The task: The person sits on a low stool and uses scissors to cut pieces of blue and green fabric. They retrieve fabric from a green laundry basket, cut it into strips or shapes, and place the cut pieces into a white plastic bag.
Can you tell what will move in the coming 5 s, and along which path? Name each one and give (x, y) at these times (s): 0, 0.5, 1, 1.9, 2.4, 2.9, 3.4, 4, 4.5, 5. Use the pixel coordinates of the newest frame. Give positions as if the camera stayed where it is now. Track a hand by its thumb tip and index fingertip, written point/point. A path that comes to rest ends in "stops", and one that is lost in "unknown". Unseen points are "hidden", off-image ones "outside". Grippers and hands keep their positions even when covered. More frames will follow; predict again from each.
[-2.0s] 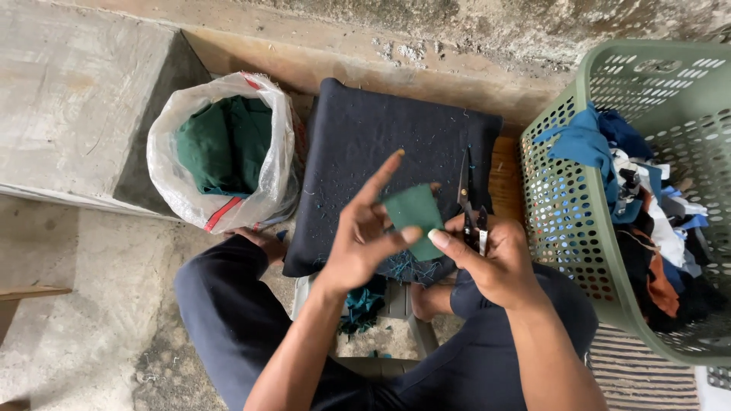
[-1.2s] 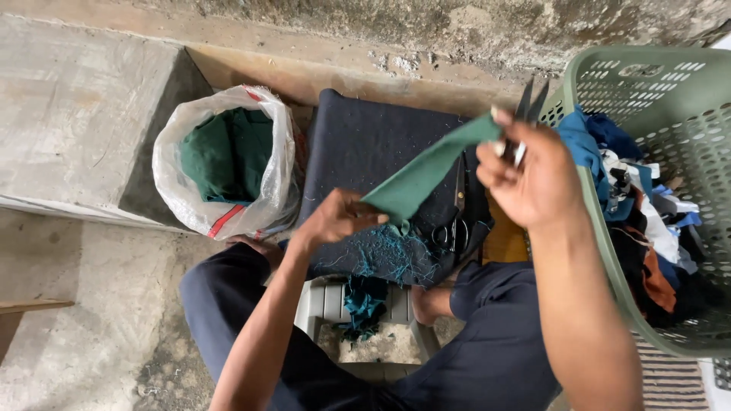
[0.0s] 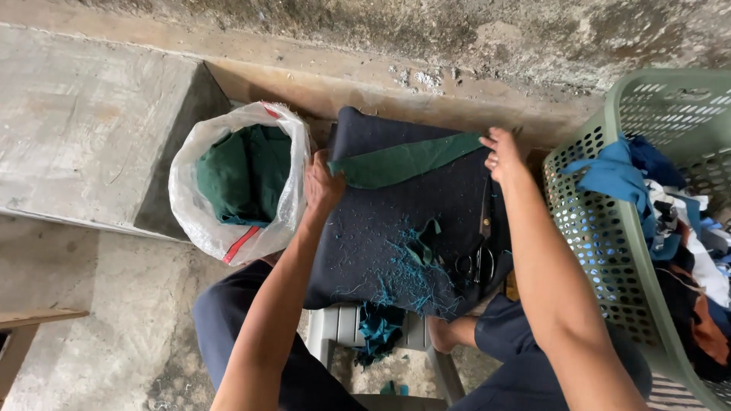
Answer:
small black thread snips: (490, 153) (434, 206) (461, 194) (502, 277) (711, 205) outside outside outside (650, 234) outside
small green fabric offcut: (424, 242) (424, 242) (445, 215) (455, 318) (422, 325) hidden hidden hidden hidden hidden
teal blue fabric piece: (611, 177) (611, 177) (611, 177) (611, 177) (611, 177) (655, 195) outside outside outside outside
left hand: (342, 173)/(330, 153) (363, 184)/(358, 181) (408, 218)/(403, 200) (426, 332)/(413, 342) (431, 331)/(433, 316) (619, 236)/(617, 197) outside outside outside outside
right hand: (491, 129)/(489, 137) (431, 236)/(430, 222) (451, 223)/(457, 222) (494, 314)/(488, 296) (661, 216)/(678, 201) (730, 210)/(729, 208) outside outside (630, 240)/(643, 240) outside

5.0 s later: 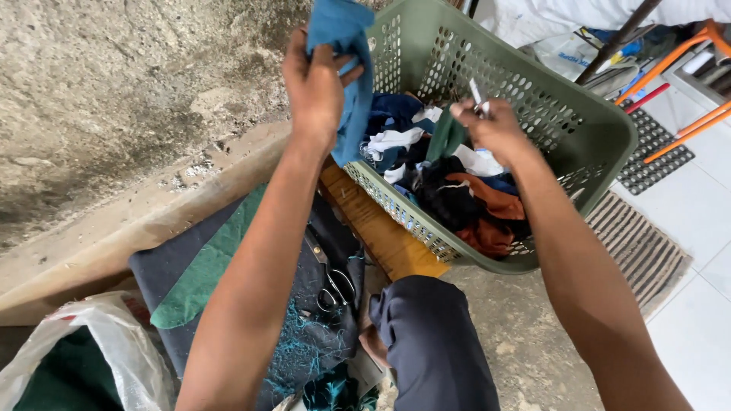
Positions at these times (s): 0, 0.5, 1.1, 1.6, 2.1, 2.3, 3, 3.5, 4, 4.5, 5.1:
small black thread snips: (479, 99) (517, 32) (435, 78) (240, 179) (221, 201) (225, 208) (298, 132) (443, 155) (516, 110) (531, 112) (493, 118)
teal blue fabric piece: (348, 63) hidden hidden hidden (399, 148) (399, 148) (399, 148) (399, 148) (444, 125) (463, 121) (467, 118)
triangular green fabric piece: (445, 135) (472, 119) (402, 167) (246, 239) (196, 260) (202, 264) (205, 269) stops
black fabric piece: (448, 200) (448, 200) (448, 200) (448, 200) (448, 200) (448, 200) (448, 200) (448, 200) (494, 151) (506, 155) (510, 151)
left hand: (330, 54)/(343, 40) (459, 140)/(450, 103) (360, 188)/(371, 177) (266, 263)/(263, 247) (168, 293)/(171, 289) (177, 293)/(176, 290) (160, 298)/(153, 296) (289, 185)/(282, 177) (397, 181)/(385, 170) (400, 177)/(398, 159) (448, 139)/(443, 141)
right hand: (453, 112)/(457, 114) (468, 40)/(472, 49) (395, 105)/(407, 108) (219, 210)/(228, 202) (210, 218)/(219, 212) (216, 220)/(224, 216) (288, 144)/(299, 139) (437, 169)/(441, 156) (516, 113)/(517, 106) (519, 123)/(532, 109) (472, 128)/(496, 130)

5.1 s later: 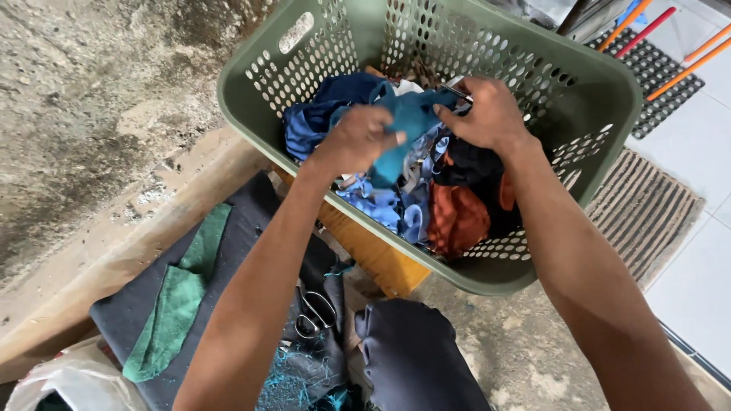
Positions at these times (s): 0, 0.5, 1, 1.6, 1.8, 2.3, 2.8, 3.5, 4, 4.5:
small black thread snips: (459, 96) (443, 114) (475, 85) (493, 84) (491, 84) (483, 90) (459, 104) (420, 127) (461, 119) (446, 144)
teal blue fabric piece: (417, 114) (407, 112) (423, 91) (430, 94) (430, 95) (428, 97) (489, 101) stops
short teal fabric strip: (388, 160) (357, 150) (317, 106) (323, 130) (325, 139) (331, 164) (331, 164) (331, 164) hidden hidden
thin green fabric scrap: hidden hidden hidden hidden hidden (345, 73) (383, 41) (386, 62) (402, 119) (413, 113)
black fabric piece: (471, 162) (476, 166) (476, 166) (476, 166) (476, 166) (476, 166) (476, 166) (418, 158) (443, 165) (420, 255)
left hand: (403, 138)/(399, 139) (351, 118)/(349, 123) (318, 104)/(310, 95) (353, 146)/(353, 131) (350, 129)/(348, 125) (337, 60)/(341, 78) (367, 35)/(381, 52) (343, 38)/(368, 53) (364, 131)/(339, 93) (418, 122)/(414, 89)
right hand: (437, 112)/(464, 110) (437, 130)/(438, 100) (475, 86)/(476, 83) (496, 83)/(500, 79) (496, 83)/(501, 81) (480, 89)/(486, 87) (392, 141)/(391, 99) (423, 114)/(414, 104) (445, 88)/(443, 78) (432, 106)/(423, 100)

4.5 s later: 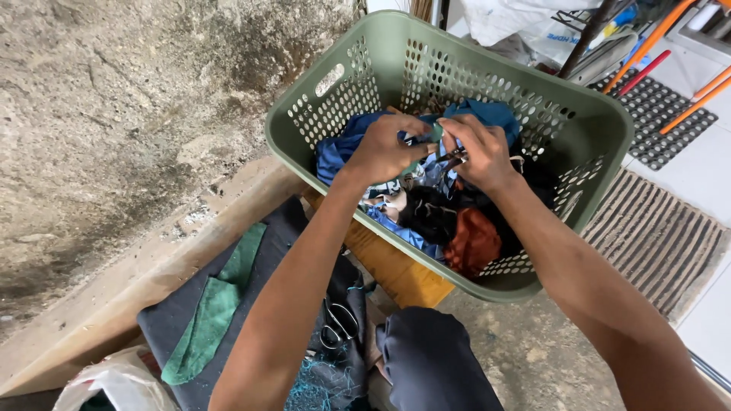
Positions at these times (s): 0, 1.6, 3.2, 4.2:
small black thread snips: (455, 158) (443, 144) (453, 125) (474, 150)
thin green fabric scrap: (427, 135) outside hidden hidden
royal blue fabric piece: hidden (415, 135) (392, 129) (204, 62)
left hand: (432, 142)/(428, 117) (344, 405)/(357, 395) (366, 123)/(365, 119) outside
right hand: (442, 128)/(435, 123) (429, 158)/(439, 147) (437, 120)/(439, 117) (445, 159)/(446, 162)

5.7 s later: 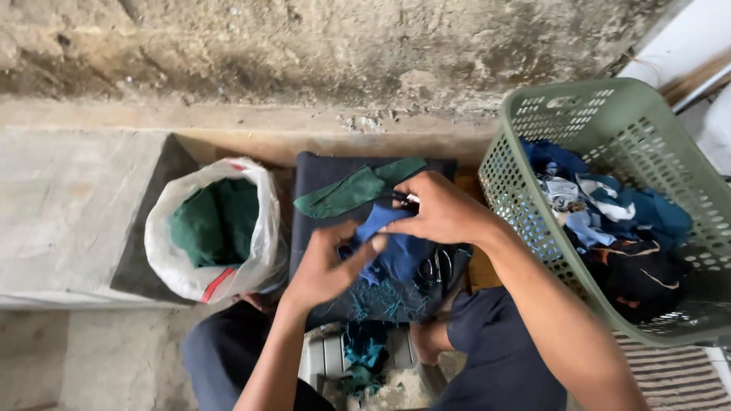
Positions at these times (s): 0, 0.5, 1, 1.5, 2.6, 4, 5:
small black thread snips: (403, 199) (409, 208) (403, 207) (431, 204) (478, 209) (481, 183) (476, 184)
royal blue fabric piece: (391, 237) (344, 234) (352, 211) (348, 223) (448, 269) (408, 209) (403, 201)
left hand: (380, 244)/(377, 238) (317, 197)/(318, 218) (352, 185)/(332, 194) (331, 223)/(308, 195) (377, 264)/(355, 278) (393, 230)/(385, 227) (377, 198)/(370, 196)
right hand: (382, 230)/(394, 217) (386, 242)/(398, 236) (370, 236)/(368, 219) (398, 222)/(400, 215) (444, 237)/(446, 234) (440, 195)/(449, 188) (443, 180)/(445, 186)

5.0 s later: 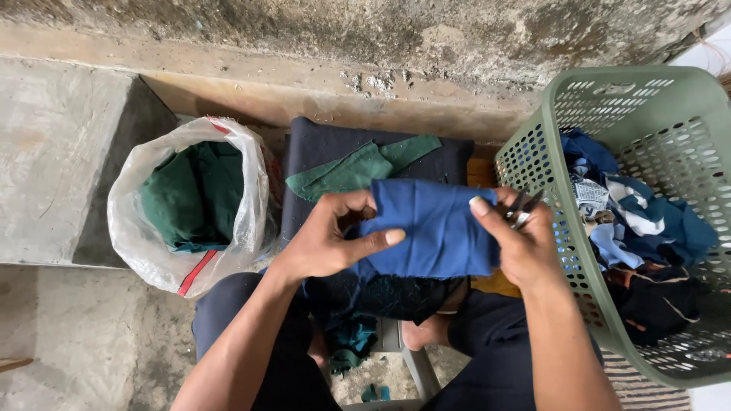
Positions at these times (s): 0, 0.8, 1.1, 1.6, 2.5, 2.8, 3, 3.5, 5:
small black thread snips: (520, 212) (600, 183) (607, 184) (591, 187) (428, 255) (427, 252) (424, 249) (430, 252) (431, 253)
royal blue fabric piece: (428, 228) (478, 213) (484, 205) (472, 204) (380, 234) (396, 233) (387, 235) (395, 240) (393, 240)
left hand: (399, 233)/(390, 227) (407, 253)/(423, 238) (408, 246)/(405, 192) (393, 238)/(399, 203) (390, 253)/(397, 201) (394, 259)/(402, 207) (397, 260)/(404, 207) (404, 266)/(413, 211) (406, 267)/(413, 213)
right hand: (477, 201)/(478, 207) (560, 168)/(574, 182) (568, 168)/(585, 180) (547, 173)/(553, 192) (432, 249)/(441, 293) (427, 245)/(439, 289) (425, 245)/(438, 289) (421, 246)/(437, 288) (421, 244)/(451, 286)

